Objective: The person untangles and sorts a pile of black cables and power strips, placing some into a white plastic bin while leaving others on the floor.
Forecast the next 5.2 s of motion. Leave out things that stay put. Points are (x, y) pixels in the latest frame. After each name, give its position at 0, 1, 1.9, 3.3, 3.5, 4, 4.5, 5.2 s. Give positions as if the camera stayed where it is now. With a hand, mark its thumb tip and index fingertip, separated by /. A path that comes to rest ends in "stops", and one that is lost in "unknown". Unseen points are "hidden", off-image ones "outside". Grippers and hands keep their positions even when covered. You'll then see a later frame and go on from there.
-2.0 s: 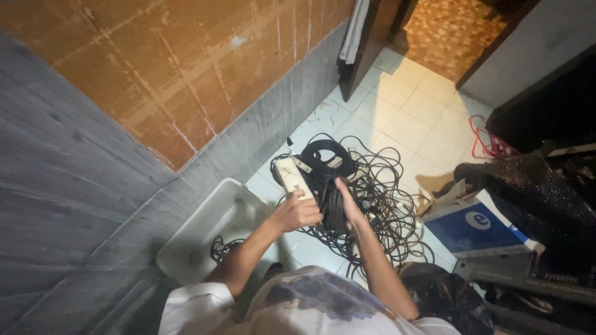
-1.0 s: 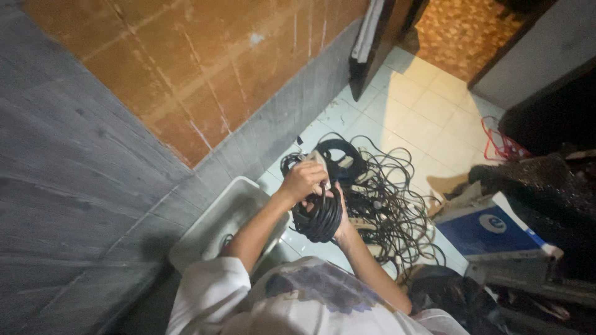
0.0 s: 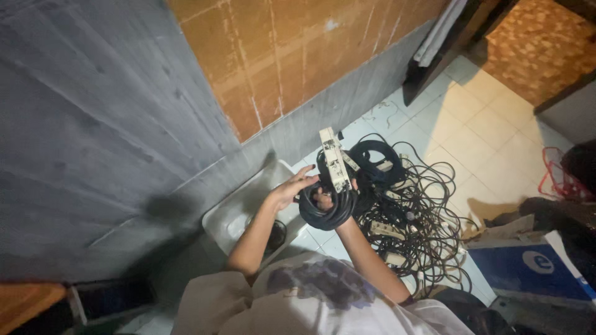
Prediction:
white power strip with coiled black cable: (329, 189) (330, 237) (190, 259) (224, 266) (231, 267) (230, 272) (231, 276) (232, 281)
left hand: (315, 179)/(311, 170) (303, 232)/(303, 226) (210, 254)/(206, 242) (247, 276)/(242, 275) (253, 275)/(249, 275) (249, 281)/(245, 283) (253, 289)/(250, 288) (255, 290)/(249, 289)
right hand: (357, 178)/(321, 190) (353, 200)/(332, 214) (239, 243)/(237, 224) (264, 270)/(262, 260) (267, 271)/(265, 262) (260, 277)/(261, 269) (262, 289)/(264, 278) (263, 287)/(263, 271)

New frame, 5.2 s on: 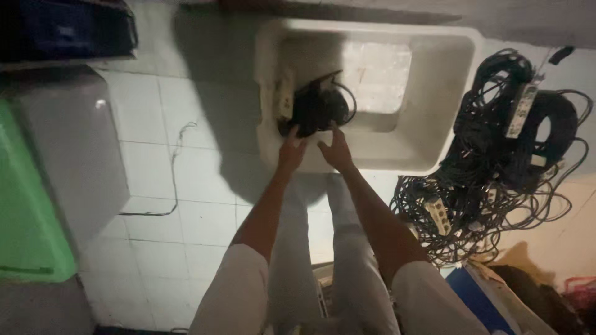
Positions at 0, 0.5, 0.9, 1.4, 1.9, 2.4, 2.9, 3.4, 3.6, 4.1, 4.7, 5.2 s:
left hand: (307, 139)/(296, 125) (334, 159)/(327, 124) (480, 326)/(507, 271) unknown
right hand: (318, 142)/(334, 120) (357, 157)/(385, 116) outside unknown

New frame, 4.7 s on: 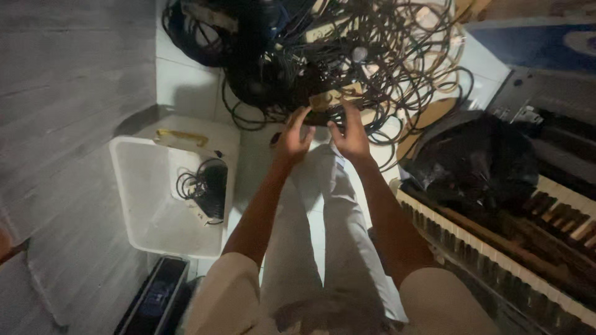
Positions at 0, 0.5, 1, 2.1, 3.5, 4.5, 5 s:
beige power strip with black cord: (336, 97) (336, 97) (348, 123) (312, 144) (288, 104) (251, 92) (247, 130)
left hand: (312, 129)/(307, 108) (317, 132)/(310, 118) (321, 138)/(315, 127) (325, 132)/(331, 136) (225, 136)/(244, 132) (227, 247)/(214, 223) (186, 215)/(181, 208)
right hand: (332, 125)/(345, 102) (329, 126)/(340, 109) (320, 127)/(325, 119) (314, 186)/(318, 164) (279, 234)/(260, 190) (250, 176)/(225, 147) (246, 230)/(227, 201)

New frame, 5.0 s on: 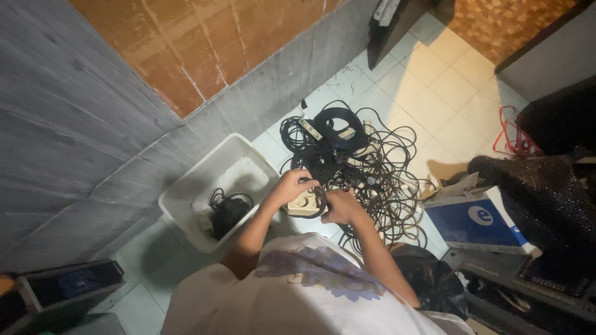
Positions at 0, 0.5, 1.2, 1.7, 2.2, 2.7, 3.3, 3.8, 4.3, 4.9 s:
beige power strip with black cord: (309, 202) (304, 212) (319, 159) (323, 191) (318, 208) (319, 190) (300, 182) (302, 165) (313, 197) (307, 212)
left hand: (317, 184)/(312, 183) (309, 184)/(305, 186) (307, 191)/(302, 193) (322, 204)/(320, 192) (309, 192)/(306, 184) (299, 196)/(307, 186) (291, 185)/(289, 172) (307, 194)/(304, 182) (314, 202)/(304, 200) (311, 175)/(305, 181)
right hand: (326, 223)/(323, 202) (318, 225)/(312, 204) (319, 173)/(333, 147) (334, 203)/(328, 191) (327, 221)/(320, 209) (320, 198)/(310, 189) (313, 209)/(316, 182) (311, 188)/(314, 154) (331, 213)/(332, 209) (327, 222)/(319, 220)

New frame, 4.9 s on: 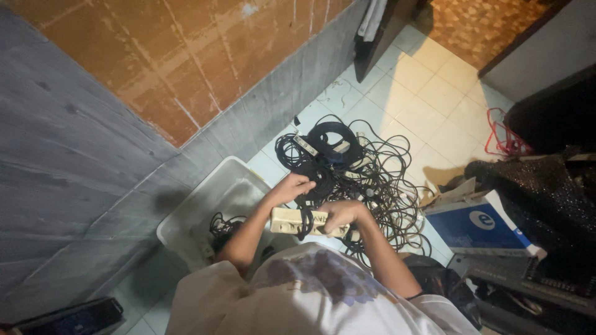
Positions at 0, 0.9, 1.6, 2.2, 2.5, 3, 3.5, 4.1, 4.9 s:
beige power strip with black cord: (309, 222) (301, 168) (301, 218) (305, 212) (303, 199) (296, 181) (304, 154) (304, 192) (309, 160)
left hand: (312, 186)/(307, 192) (292, 197)/(288, 209) (306, 180)/(295, 183) (289, 175)/(289, 186) (282, 180)/(288, 177) (286, 193)/(287, 185) (283, 197)/(285, 204) (300, 205)/(291, 193) (296, 189)/(297, 194)
right hand: (329, 233)/(321, 230) (310, 189)/(315, 161) (315, 226)/(314, 219) (316, 222)/(306, 214) (313, 209)/(302, 198) (304, 187)/(297, 181) (310, 159)/(313, 144) (302, 200)/(306, 187) (314, 169)/(312, 168)

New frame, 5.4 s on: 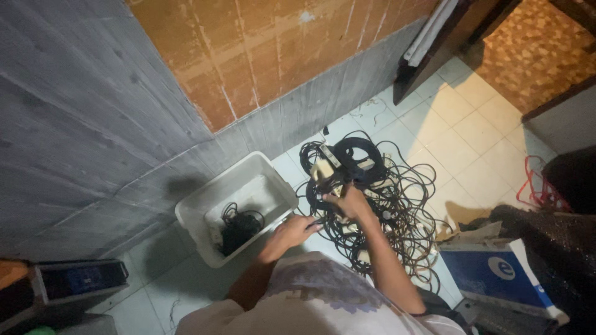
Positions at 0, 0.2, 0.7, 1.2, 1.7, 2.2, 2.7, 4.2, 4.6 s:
beige power strip with black cord: (332, 183) (332, 215) (342, 224) (343, 239) (337, 224) (321, 210) (296, 195) (286, 144) (313, 202)
left hand: (319, 227)/(312, 227) (326, 222)/(315, 222) (343, 216)/(331, 208) (339, 197)/(345, 214) (311, 217)/(330, 194) (300, 197)/(305, 188) (282, 186)/(282, 176) (271, 213)/(271, 223) (298, 210)/(292, 204)
right hand: (324, 197)/(338, 187) (331, 222)/(331, 216) (341, 227)/(346, 233) (355, 235)/(347, 237) (351, 218)/(334, 221) (334, 201)/(326, 210) (304, 223)/(307, 174) (283, 165)/(290, 126) (316, 225)/(314, 193)

